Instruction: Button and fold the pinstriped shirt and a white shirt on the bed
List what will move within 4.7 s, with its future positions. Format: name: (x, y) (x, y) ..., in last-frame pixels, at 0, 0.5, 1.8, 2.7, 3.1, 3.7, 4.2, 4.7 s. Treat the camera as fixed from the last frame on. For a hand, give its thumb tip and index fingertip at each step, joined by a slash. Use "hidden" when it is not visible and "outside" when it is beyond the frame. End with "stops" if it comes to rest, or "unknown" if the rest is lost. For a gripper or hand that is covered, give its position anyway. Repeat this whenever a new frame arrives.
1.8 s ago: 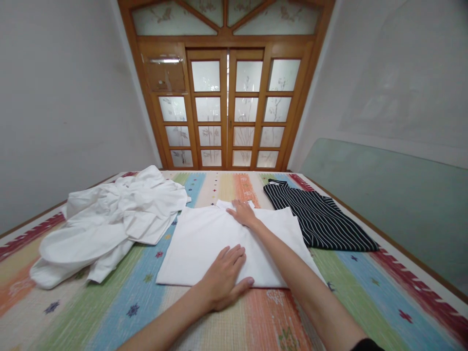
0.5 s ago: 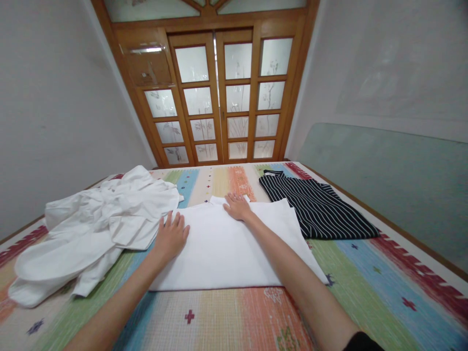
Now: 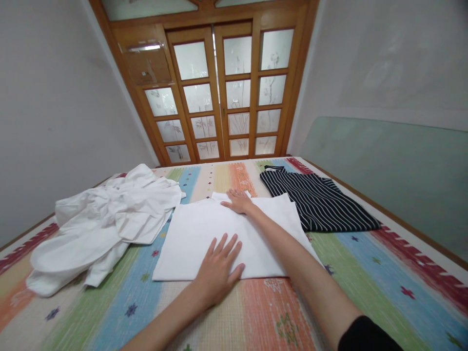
folded white shirt: (230, 237) (237, 242) (226, 231) (226, 231) (226, 232) (230, 236) (228, 230) (234, 250)
left hand: (243, 268)/(244, 245) (221, 263)/(233, 245) (201, 221)/(200, 211) (200, 218)/(199, 207) (203, 218)/(202, 209) (194, 209)/(190, 209) (187, 201)/(182, 205) (202, 211)/(193, 218)

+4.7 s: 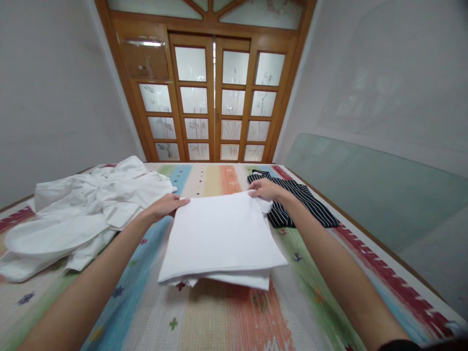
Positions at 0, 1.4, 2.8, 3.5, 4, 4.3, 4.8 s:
left hand: (195, 202)/(185, 209) (184, 216)/(191, 214) (189, 213)/(196, 212) (191, 212)/(193, 214) (190, 210)/(192, 210) (181, 203)/(189, 200) (220, 224)/(222, 214)
right hand: (248, 198)/(248, 195) (241, 211)/(239, 209) (257, 209)/(247, 204) (250, 210)/(243, 210) (251, 207)/(246, 206) (256, 193)/(248, 189) (227, 222)/(224, 210)

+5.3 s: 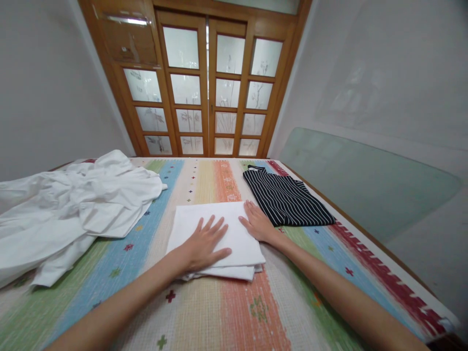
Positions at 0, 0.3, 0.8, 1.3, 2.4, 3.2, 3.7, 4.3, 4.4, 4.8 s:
folded white shirt: (217, 237) (217, 237) (213, 239) (204, 233) (205, 243) (271, 200) (288, 200) stops
left hand: (228, 254)/(230, 228) (236, 263)/(242, 247) (205, 207)/(206, 206) (181, 228)/(168, 235) (185, 232)/(181, 224) (250, 197)/(238, 173) (273, 197)/(264, 192) (269, 197)/(263, 189) (273, 202)/(267, 192) (281, 211)/(280, 209)
right hand: (240, 218)/(242, 204) (233, 228)/(235, 208) (230, 287)/(222, 260) (254, 223)/(246, 216) (228, 230)/(226, 215) (288, 189)/(281, 177) (302, 194)/(303, 188) (298, 192)/(303, 183) (298, 192)/(303, 183) (293, 189)/(294, 181)

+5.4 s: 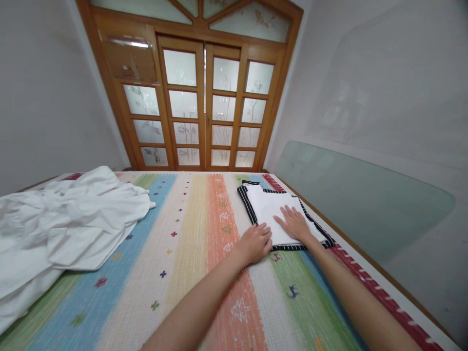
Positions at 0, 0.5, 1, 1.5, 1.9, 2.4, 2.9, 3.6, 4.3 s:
crumpled white button-up shirt: (80, 218) (80, 218) (82, 222) (76, 229) (100, 240) (88, 233) (117, 225) (119, 232) (120, 226)
left hand: (272, 242)/(272, 237) (161, 221)/(164, 213) (63, 219)/(53, 216) (106, 202)/(96, 204) (145, 203)/(141, 193) (168, 240)/(173, 211) (129, 237)/(132, 236) (173, 209)/(179, 217) (160, 243)/(171, 226)
right hand: (275, 217)/(279, 209) (275, 218)/(280, 209) (276, 217)/(279, 210) (234, 216)/(230, 207) (167, 250)/(173, 218) (180, 213)/(189, 222) (263, 174)/(264, 176) (199, 225)/(200, 202) (211, 194)/(217, 200)

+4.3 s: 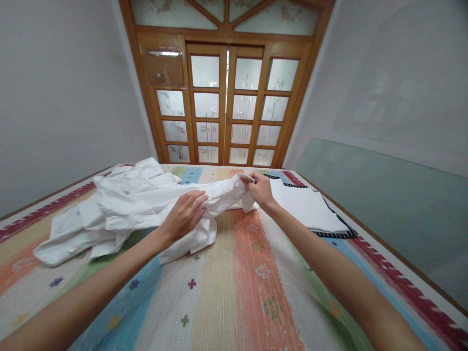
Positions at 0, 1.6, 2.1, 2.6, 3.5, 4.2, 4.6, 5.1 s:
crumpled white button-up shirt: (165, 203) (200, 219) (200, 230) (207, 250) (215, 257) (218, 253) (215, 254) (235, 227)
left hand: (203, 210)/(211, 199) (251, 250)/(249, 260) (263, 264)/(264, 269) (215, 231)/(218, 230) (204, 206)/(199, 212) (204, 231)/(211, 212) (206, 209)/(201, 201) (193, 198)/(183, 192)
right hand: (241, 177)/(245, 183) (244, 214)/(250, 231) unknown

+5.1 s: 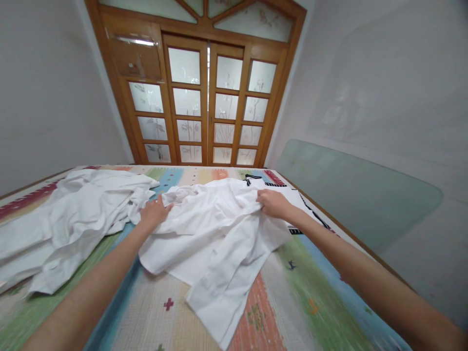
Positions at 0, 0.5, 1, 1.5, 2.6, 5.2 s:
crumpled white button-up shirt: (218, 232) (219, 238) (222, 234) (222, 236) (204, 227) (213, 232)
left hand: (172, 204)/(160, 197) (162, 215)/(157, 209) (176, 232)/(181, 232) (189, 234)/(189, 227) (119, 196)/(129, 197) (183, 220)/(192, 216)
right hand: (265, 205)/(260, 208) (252, 216)/(238, 216) (213, 257)/(214, 256) (197, 244)/(197, 233) (183, 240)/(178, 224) (188, 183)/(184, 189)

